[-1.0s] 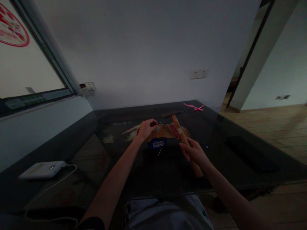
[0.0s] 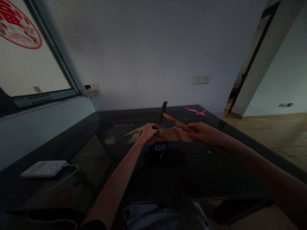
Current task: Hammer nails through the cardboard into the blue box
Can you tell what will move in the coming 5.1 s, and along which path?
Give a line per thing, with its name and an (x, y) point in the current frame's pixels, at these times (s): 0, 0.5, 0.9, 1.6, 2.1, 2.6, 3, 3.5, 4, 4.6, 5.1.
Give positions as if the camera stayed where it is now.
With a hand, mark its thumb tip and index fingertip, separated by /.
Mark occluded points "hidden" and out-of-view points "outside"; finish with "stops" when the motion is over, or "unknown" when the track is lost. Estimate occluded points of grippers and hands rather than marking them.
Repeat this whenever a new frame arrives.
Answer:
wooden-handled hammer: (183, 127) (182, 131) (182, 132) (186, 130) (195, 134) (187, 138) (189, 137) (190, 137) (190, 138) (189, 138) (188, 134)
steel nail: (162, 155) (162, 155) (162, 155) (162, 155) (162, 155) (161, 156) (161, 147) (162, 135) (162, 123) (162, 128) (162, 129)
left hand: (161, 130)/(160, 130) (161, 131)/(160, 130) (160, 131)/(160, 131) (161, 130)/(160, 130) (165, 144)/(167, 142) (161, 156)/(160, 157) (155, 157)/(156, 158) (167, 154)/(172, 147) (162, 124)/(163, 121) (161, 128)/(163, 127) (161, 128)/(162, 127)
right hand: (186, 137)/(184, 136) (185, 139)/(184, 138) (185, 140)/(183, 138) (186, 140)/(183, 136) (194, 141)/(190, 139) (188, 147)/(185, 144) (189, 145)/(188, 145) (190, 144)/(190, 145) (189, 145)/(188, 145) (188, 146)/(187, 144) (185, 142)/(184, 140)

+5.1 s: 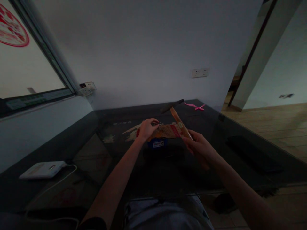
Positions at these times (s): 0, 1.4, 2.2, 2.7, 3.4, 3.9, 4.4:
wooden-handled hammer: (185, 130) (182, 126) (183, 126) (181, 128) (184, 131) (188, 133) (191, 133)
left hand: (158, 125)/(159, 123) (158, 127)/(158, 126) (158, 128)/(158, 126) (158, 128)/(158, 126) (157, 126)/(157, 125) (157, 126)/(158, 122) (174, 157)/(173, 155)
right hand: (182, 138)/(181, 136) (184, 135)/(184, 135) (184, 136)/(184, 136) (184, 137)/(182, 136) (184, 141)/(182, 138) (186, 141)/(184, 138) (188, 140)/(186, 136)

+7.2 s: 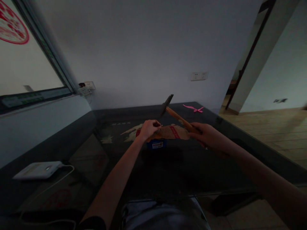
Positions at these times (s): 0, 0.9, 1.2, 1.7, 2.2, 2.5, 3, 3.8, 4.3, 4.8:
wooden-handled hammer: (186, 124) (184, 129) (184, 129) (186, 128) (196, 127) (199, 133) (195, 134) (200, 130) (214, 131) (204, 139)
brown cardboard with red stripes: (164, 133) (164, 133) (164, 133) (164, 133) (164, 133) (164, 133) (162, 134) (162, 133) (164, 132) (177, 127)
small blue box: (157, 144) (157, 144) (157, 144) (157, 144) (157, 144) (157, 144) (156, 145) (157, 145) (159, 144) (172, 136)
left hand: (160, 127)/(160, 126) (161, 128)/(160, 126) (161, 128)/(160, 127) (160, 128)/(160, 127) (139, 121)/(140, 119) (136, 129)/(136, 127) (142, 141)/(140, 127) (150, 148)/(151, 136) (155, 145)/(152, 135) (170, 138)/(166, 129)
right hand: (188, 135)/(188, 134) (188, 138)/(186, 136) (188, 139)/(187, 138) (189, 138)/(191, 138) (190, 138)/(191, 136) (194, 138)/(193, 135) (197, 135)/(190, 136) (204, 134)/(194, 135) (214, 138)/(211, 134) unknown

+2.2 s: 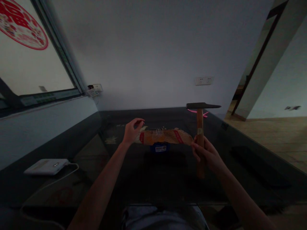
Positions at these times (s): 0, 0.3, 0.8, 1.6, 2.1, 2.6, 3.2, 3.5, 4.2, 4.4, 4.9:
wooden-handled hammer: (201, 133) (203, 139) (199, 139) (205, 136) (219, 137) (209, 145) (200, 153) (194, 149) (191, 146) stops
brown cardboard with red stripes: (166, 136) (166, 136) (166, 138) (166, 137) (168, 136) (181, 131) (192, 127) stops
small blue box: (160, 148) (160, 148) (160, 148) (161, 148) (163, 148) (176, 141) (187, 136) stops
left hand: (143, 123)/(144, 122) (140, 131)/(140, 130) (146, 144)/(144, 130) (154, 152)/(154, 140) (158, 149)/(155, 139) (173, 142)/(169, 133) (184, 137)/(181, 130) (169, 138)/(169, 136) (170, 144)/(170, 148) stops
right hand: (195, 144)/(195, 141) (198, 144)/(197, 140) (201, 141)/(195, 142) (209, 140)/(199, 140) (220, 144)/(216, 141) unknown

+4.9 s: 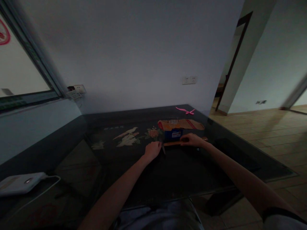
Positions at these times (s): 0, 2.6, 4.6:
left hand: (161, 143)/(160, 147) (142, 139)/(147, 136) (143, 139)/(146, 136)
right hand: (181, 145)/(180, 141) (137, 147)/(135, 145) (137, 147)/(135, 145)

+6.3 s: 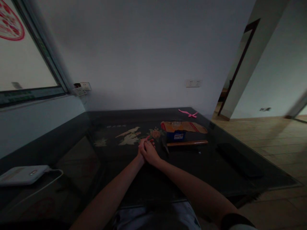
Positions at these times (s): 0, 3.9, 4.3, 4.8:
black smartphone: (239, 159) (233, 153) (215, 160) (199, 167)
left hand: (146, 139)/(149, 136) (152, 137)/(153, 142) stops
right hand: (139, 146)/(138, 144) (234, 161)/(240, 150) (217, 170)/(220, 156) (194, 175)/(199, 159)

